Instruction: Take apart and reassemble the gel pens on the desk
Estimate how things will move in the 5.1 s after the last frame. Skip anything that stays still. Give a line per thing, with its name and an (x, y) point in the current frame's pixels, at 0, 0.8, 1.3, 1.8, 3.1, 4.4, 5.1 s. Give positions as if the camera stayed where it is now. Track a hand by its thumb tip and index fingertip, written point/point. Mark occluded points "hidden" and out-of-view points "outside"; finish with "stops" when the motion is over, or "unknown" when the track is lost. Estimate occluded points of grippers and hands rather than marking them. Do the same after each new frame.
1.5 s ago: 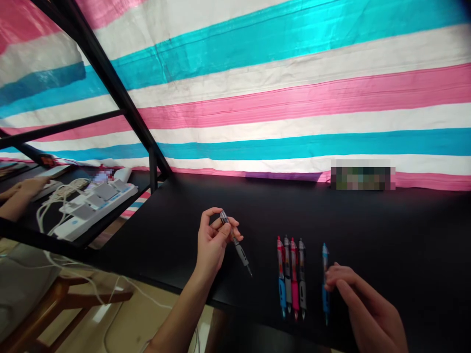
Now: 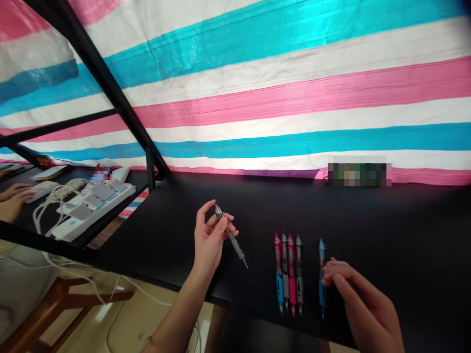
gray gel pen: (232, 236) (232, 239) (231, 234) (213, 243) (227, 232) stops
red gel pen with blue grip: (279, 273) (279, 273) (279, 273) (279, 273) (279, 273) (299, 263) (288, 265)
left hand: (229, 217)/(215, 203) (230, 218)/(218, 210) (229, 217)/(210, 218) (230, 215)/(226, 207) (223, 241)/(221, 227) (281, 255)/(296, 256) (271, 254)/(284, 264)
right hand: (334, 279)/(332, 290) (335, 280)/(333, 291) (334, 278)/(331, 288) (334, 278)/(331, 290) (335, 273)/(332, 288) (326, 267)/(319, 278) (323, 271)/(320, 295)

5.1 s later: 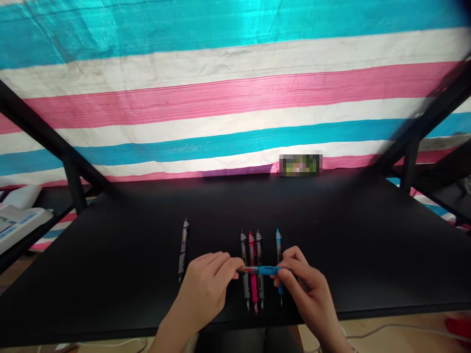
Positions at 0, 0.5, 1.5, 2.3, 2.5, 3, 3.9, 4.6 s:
left hand: (229, 264)/(243, 271) (225, 269)/(241, 279) (243, 272)/(242, 283) (218, 265)/(222, 263) (221, 263)/(222, 266) (218, 269)/(217, 271) (212, 271)/(211, 273) (212, 271)/(211, 271)
right hand: (278, 267)/(278, 291) (278, 272)/(279, 295) (270, 276)/(262, 276) (279, 262)/(281, 290) (275, 263)/(279, 290) (272, 274)/(271, 260) (279, 266)/(278, 284) (281, 263)/(282, 286)

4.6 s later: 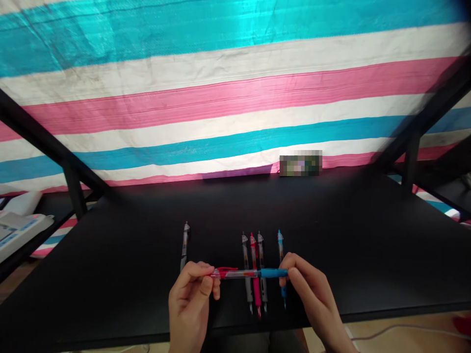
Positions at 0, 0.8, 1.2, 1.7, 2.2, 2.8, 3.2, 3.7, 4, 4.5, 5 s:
red gel pen with blue grip: (250, 274) (252, 271) (257, 270) (257, 271) (255, 274) (247, 269) (249, 274) (247, 273) (249, 275) (252, 279) (254, 261)
left hand: (214, 275)/(213, 275) (208, 272)/(209, 271) (199, 272)/(200, 270) (203, 273)/(205, 271) (216, 274)/(218, 273) (211, 274)/(214, 272) (213, 274)/(215, 271) (210, 272)/(214, 270) (212, 274)/(215, 273) (214, 279)/(217, 280) (239, 253)/(219, 234)
right hand: (284, 265)/(285, 288) (290, 270)/(291, 271) (313, 264)/(312, 267) (314, 264)/(313, 269) (291, 272)/(291, 274) (282, 270)/(275, 259) (283, 266)/(284, 290) (279, 271)/(281, 284) (282, 269)/(285, 292) (287, 267)/(305, 297) (281, 280)/(288, 300)

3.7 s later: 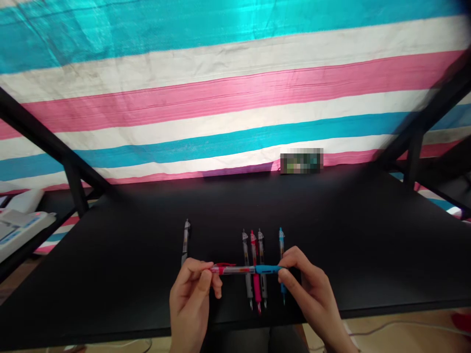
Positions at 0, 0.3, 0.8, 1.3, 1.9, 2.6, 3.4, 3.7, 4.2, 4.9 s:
red gel pen with blue grip: (247, 270) (248, 272) (252, 276) (253, 258) (179, 231) (178, 239) (188, 244) (187, 245) (188, 244) (192, 250)
left hand: (210, 269)/(214, 267) (212, 271)/(215, 270) (214, 276)/(217, 277) (239, 250)/(219, 231) (174, 215)/(154, 202) (181, 215)/(172, 202) (193, 220)/(184, 209) (193, 220)/(184, 212) (194, 219)/(184, 212) (195, 228)/(195, 220)
right hand: (279, 268)/(281, 281) (281, 266)/(285, 289) (286, 264)/(304, 293) (280, 277)/(287, 297) (282, 275)/(284, 289) stops

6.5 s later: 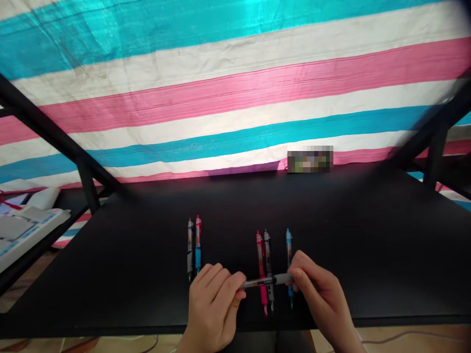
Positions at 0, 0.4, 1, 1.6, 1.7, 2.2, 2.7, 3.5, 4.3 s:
gray gel pen: (256, 282) (254, 268) (248, 277) (248, 277) (249, 277) (251, 280) (256, 274) (260, 276) (255, 280)
left hand: (239, 287)/(251, 283) (233, 282)/(237, 263) (211, 277)/(216, 276) (213, 278)/(218, 274) (213, 278)/(218, 276) (215, 281)/(219, 282) (209, 277)/(211, 281) (203, 277)/(203, 285) (218, 279)/(219, 284)
right hand: (291, 266)/(296, 296) (284, 268)/(282, 276) (281, 276)/(282, 276) (288, 270)/(291, 293) (288, 273)/(287, 282) (292, 269)/(298, 297) (298, 274)/(298, 276) (323, 270)/(318, 280) (291, 274)/(294, 292)

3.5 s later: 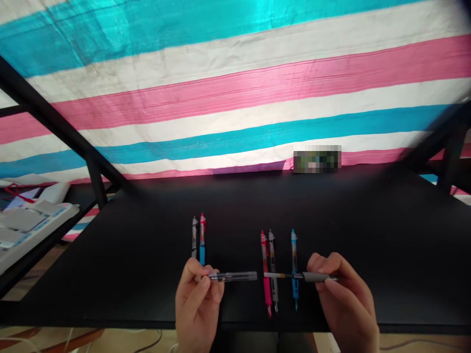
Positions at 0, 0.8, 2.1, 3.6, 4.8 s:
gray gel pen: (266, 276) (260, 279) (256, 276) (208, 242) (204, 237)
left hand: (208, 274)/(208, 281) (223, 277)/(224, 281) (215, 273)/(217, 276) (205, 220)/(190, 206) (205, 219)/(202, 206)
right hand: (331, 272)/(326, 282) (297, 275)/(300, 293) (289, 275)/(290, 289) (289, 278)/(285, 284) (292, 278)/(290, 287)

